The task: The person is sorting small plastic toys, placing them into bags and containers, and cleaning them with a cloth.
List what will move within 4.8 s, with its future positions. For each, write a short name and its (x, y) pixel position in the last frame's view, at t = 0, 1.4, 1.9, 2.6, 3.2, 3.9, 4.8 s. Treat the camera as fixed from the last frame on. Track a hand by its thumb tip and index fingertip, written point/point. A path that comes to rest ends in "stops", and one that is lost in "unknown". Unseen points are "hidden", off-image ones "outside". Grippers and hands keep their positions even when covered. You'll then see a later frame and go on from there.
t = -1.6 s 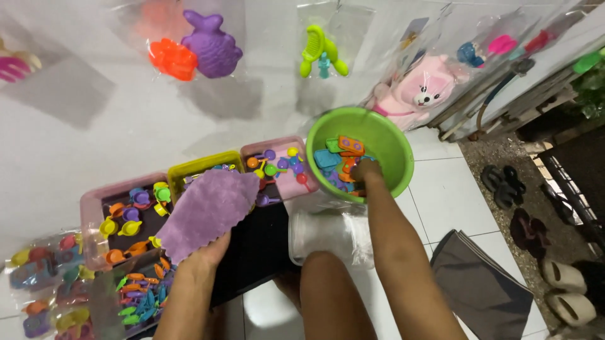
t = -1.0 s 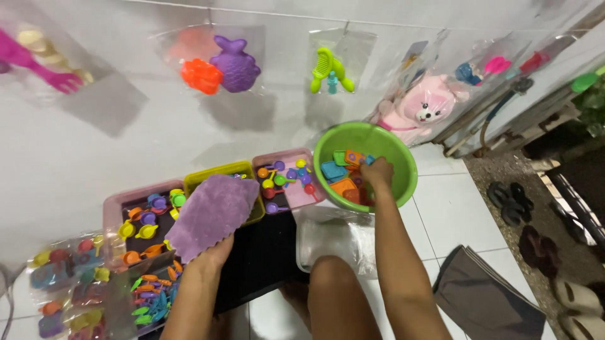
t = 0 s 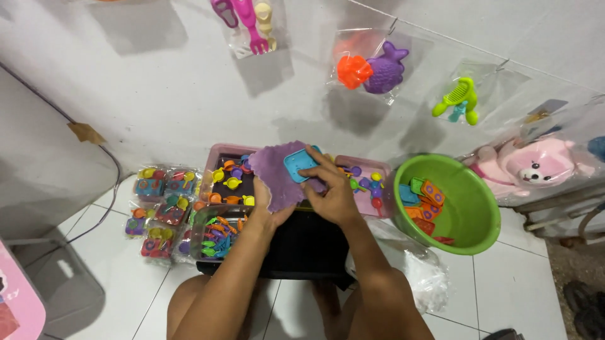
purple cleaning cloth: (275, 176) (305, 180) (291, 173) (323, 161) (319, 155) (318, 156) (302, 165)
blue toy stove: (301, 165) (315, 165) (312, 163) (322, 178) (317, 177) (308, 178) hidden
left hand: (225, 181)/(241, 181) (295, 155)/(306, 159) (300, 158)/(295, 165) (317, 180)/(302, 152) (325, 189)/(314, 159) (299, 161)/(307, 178) (288, 159)/(300, 155)
right hand: (302, 188)/(297, 177) (306, 186)/(310, 176) (302, 185)/(339, 152) (326, 175)/(333, 170) (342, 168)/(337, 179) (318, 179)/(314, 160) (307, 194)/(298, 179)

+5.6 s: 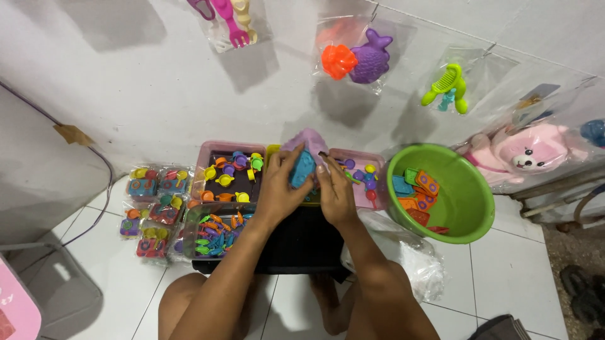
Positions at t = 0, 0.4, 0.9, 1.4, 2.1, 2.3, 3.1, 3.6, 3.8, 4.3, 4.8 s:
purple cleaning cloth: (311, 144) (309, 151) (312, 147) (311, 144) (307, 151) (308, 150) (309, 149) (313, 147) (306, 150) (303, 152) (299, 154)
blue toy stove: (302, 169) (298, 164) (305, 169) (302, 170) (291, 165) (294, 163) (292, 158) (297, 160) (285, 154) (276, 151) (281, 154)
left hand: (310, 178)/(302, 144) (302, 181)/(296, 143) (301, 172)/(299, 143) (289, 168)/(305, 156) (280, 154)/(294, 158) (283, 151)/(298, 146) (286, 159)/(285, 135) (289, 160)/(288, 136) (275, 154)/(270, 128) (263, 148)/(264, 145) (279, 149)/(267, 139)
right hand: (320, 168)/(314, 158) (317, 170)/(310, 161) (319, 169)/(308, 161) (321, 167)/(308, 158) (313, 171)/(302, 172) (313, 173)/(299, 166) (313, 173)/(301, 166) (314, 168)/(308, 158) (309, 176)/(301, 167) (303, 179)/(301, 165) (299, 181)/(296, 165)

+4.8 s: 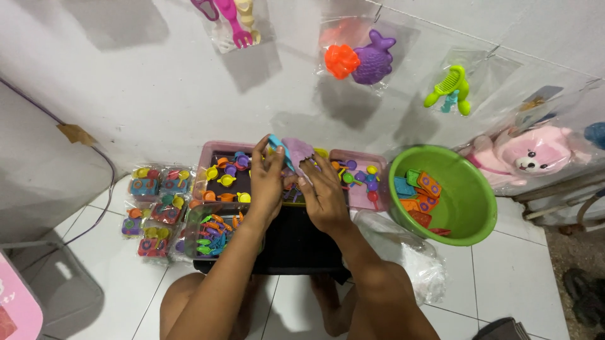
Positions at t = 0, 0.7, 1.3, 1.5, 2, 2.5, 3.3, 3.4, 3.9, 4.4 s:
purple cleaning cloth: (299, 153) (313, 150) (315, 152) (313, 152) (304, 147) (309, 147) (298, 153) (302, 152) (301, 147) (309, 149)
blue toy stove: (281, 153) (299, 166) (299, 160) (299, 161) (289, 159) (293, 159) (288, 173) (291, 174) (283, 162) (296, 168)
left hand: (279, 148)/(267, 139) (311, 182)/(297, 142) (298, 174)/(305, 163) (296, 169)/(300, 160) (282, 155)/(291, 163) (286, 156)/(296, 159) (305, 177)/(292, 168) (304, 177)/(294, 169) (294, 180)/(292, 147) (304, 184)/(309, 161)
right hand: (299, 180)/(297, 165) (317, 166)/(314, 154) (315, 164)/(309, 159) (311, 167)/(310, 156) (302, 174)/(294, 160) (306, 174)/(301, 160) (303, 182)/(295, 168) (304, 180)/(295, 165) (303, 175)/(295, 160) (315, 165)/(305, 158)

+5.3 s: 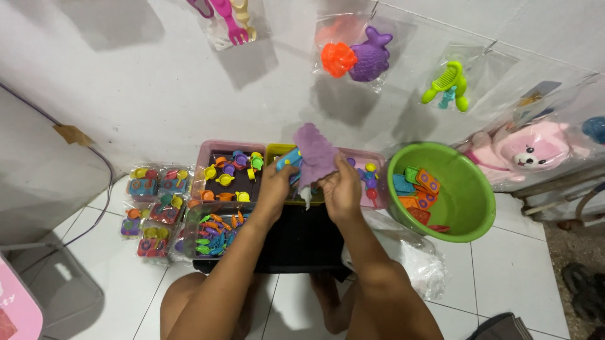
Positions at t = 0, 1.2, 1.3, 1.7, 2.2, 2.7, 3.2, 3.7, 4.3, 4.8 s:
purple cleaning cloth: (316, 158) (309, 146) (308, 146) (303, 152) (311, 163) (308, 171) (307, 162) (317, 172) (309, 179) (309, 177)
blue toy stove: (290, 163) (301, 159) (298, 153) (291, 158) (289, 154) (293, 161) (292, 163) (301, 166) (301, 162) (292, 162)
left hand: (297, 172)/(296, 152) (301, 166)/(302, 143) (300, 165)/(300, 141) (303, 170)/(298, 145) (301, 169)/(277, 138) (305, 179)/(293, 140) (303, 179)/(289, 143) (298, 183)/(307, 150) (308, 168)/(306, 146) (311, 173)/(282, 139)
right hand: (338, 150)/(332, 161) (313, 164)/(309, 146) (310, 167)/(304, 147) (306, 171)/(300, 149) (326, 158)/(320, 159) (315, 164)/(304, 150) (315, 162)/(303, 153) (323, 159)/(310, 156) (318, 162)/(305, 173) (322, 168)/(311, 161)

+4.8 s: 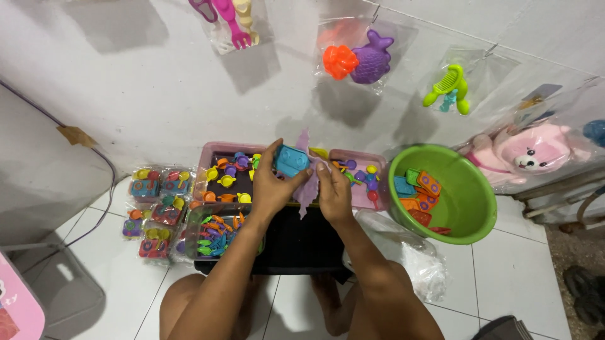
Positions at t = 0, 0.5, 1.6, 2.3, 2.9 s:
purple cleaning cloth: (309, 178) (316, 158) (303, 158) (311, 179) (304, 151)
blue toy stove: (292, 162) (309, 170) (289, 159) (295, 152) (298, 169)
left hand: (311, 174)/(282, 139) (316, 190)/(303, 145) (280, 154)/(294, 149) (298, 159)/(292, 134) (290, 157)/(304, 155)
right hand: (322, 168)/(311, 161) (327, 158)/(315, 164) (307, 171)/(295, 155) (334, 155)/(321, 152) (310, 165)/(295, 154)

